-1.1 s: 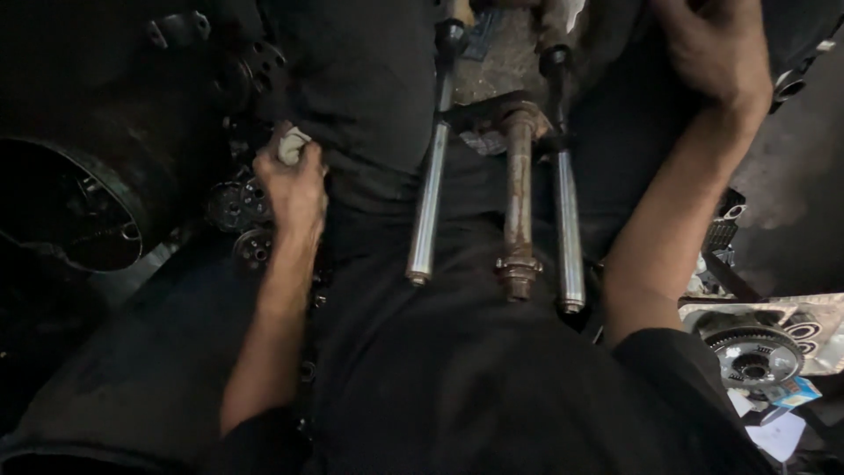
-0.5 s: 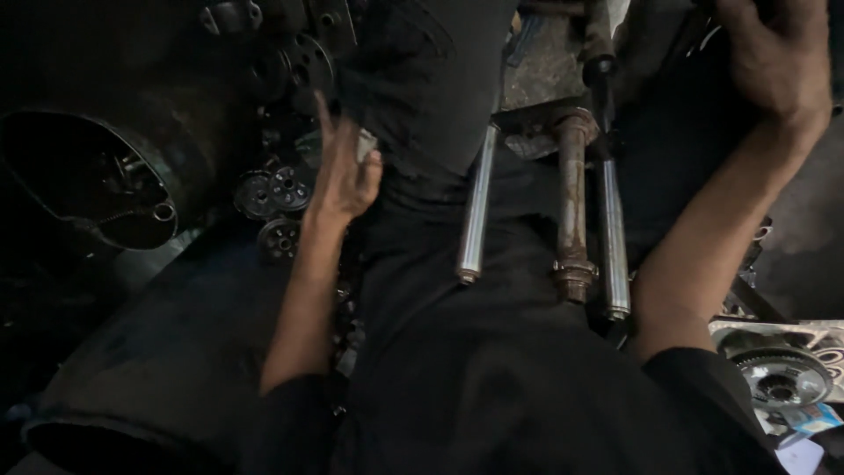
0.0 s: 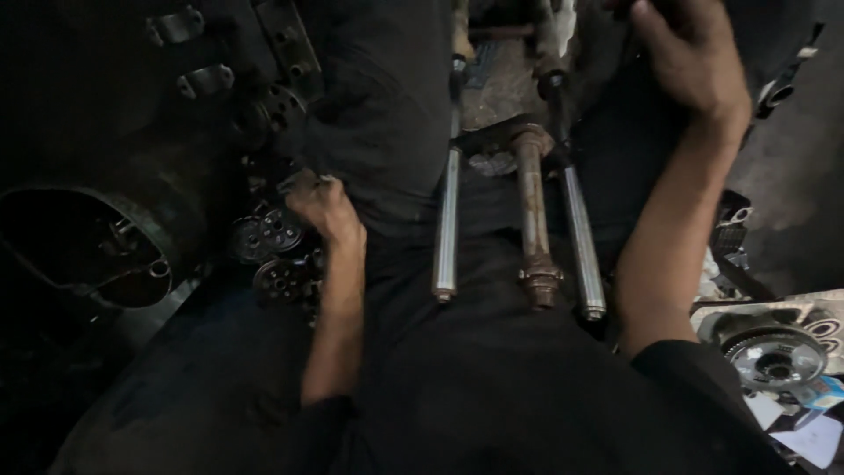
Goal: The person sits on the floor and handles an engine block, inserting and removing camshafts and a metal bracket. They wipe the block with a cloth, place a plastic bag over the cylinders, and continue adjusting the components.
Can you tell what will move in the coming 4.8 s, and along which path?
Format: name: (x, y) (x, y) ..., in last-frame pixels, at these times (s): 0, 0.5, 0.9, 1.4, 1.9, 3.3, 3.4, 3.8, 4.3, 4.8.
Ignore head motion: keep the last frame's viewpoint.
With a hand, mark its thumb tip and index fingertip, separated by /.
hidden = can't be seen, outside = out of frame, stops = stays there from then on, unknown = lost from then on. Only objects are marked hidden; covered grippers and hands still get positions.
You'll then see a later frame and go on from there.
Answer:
small pale rag: (314, 182) (330, 189) (322, 181) hidden hidden hidden hidden hidden hidden hidden
left hand: (332, 176)/(326, 186) (334, 199)/(338, 190) (325, 173)/(318, 169) (313, 130)/(319, 136) (335, 163)/(321, 138) (294, 84)/(277, 67) (296, 99)/(281, 72) (296, 95)/(275, 69) (292, 171)/(273, 104) outside
right hand: (640, 10)/(638, 3) (636, 16)/outside (624, 3)/outside (610, 7)/outside outside (582, 30)/(577, 4) (587, 27)/(582, 1) (591, 21)/outside (592, 26)/(589, 4) (617, 24)/(611, 10)

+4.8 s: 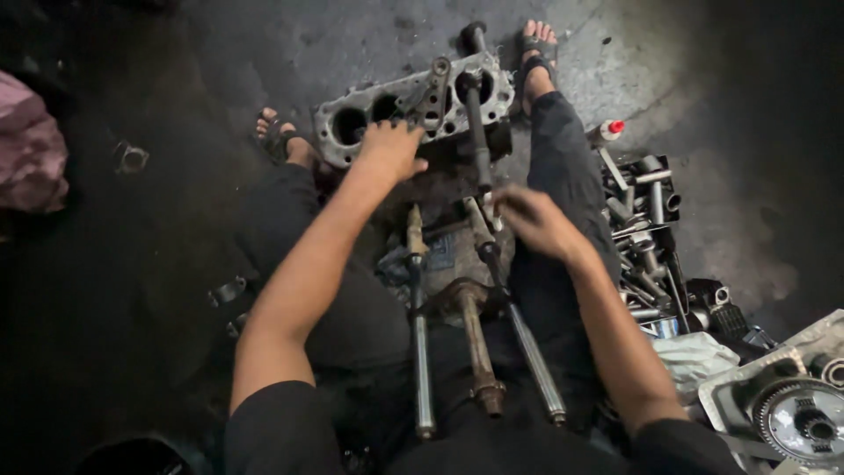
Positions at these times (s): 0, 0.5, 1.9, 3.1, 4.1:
motorcycle front fork assembly: (464, 301) (466, 301) (450, 134) (498, 158) (466, 201)
triangular metal bracket with holes: (426, 100) (425, 98) (189, 43) (492, 85) (479, 147)
left hand: (426, 167)/(417, 135) (432, 161)/(426, 130) (160, 100)/(192, 26) (481, 150)/(533, 69) (380, 176)/(417, 146)
right hand: (498, 212)/(491, 207) (572, 392)/(510, 364) (500, 125)/(505, 116) (577, 130)/(537, 82) (580, 181)/(567, 156)

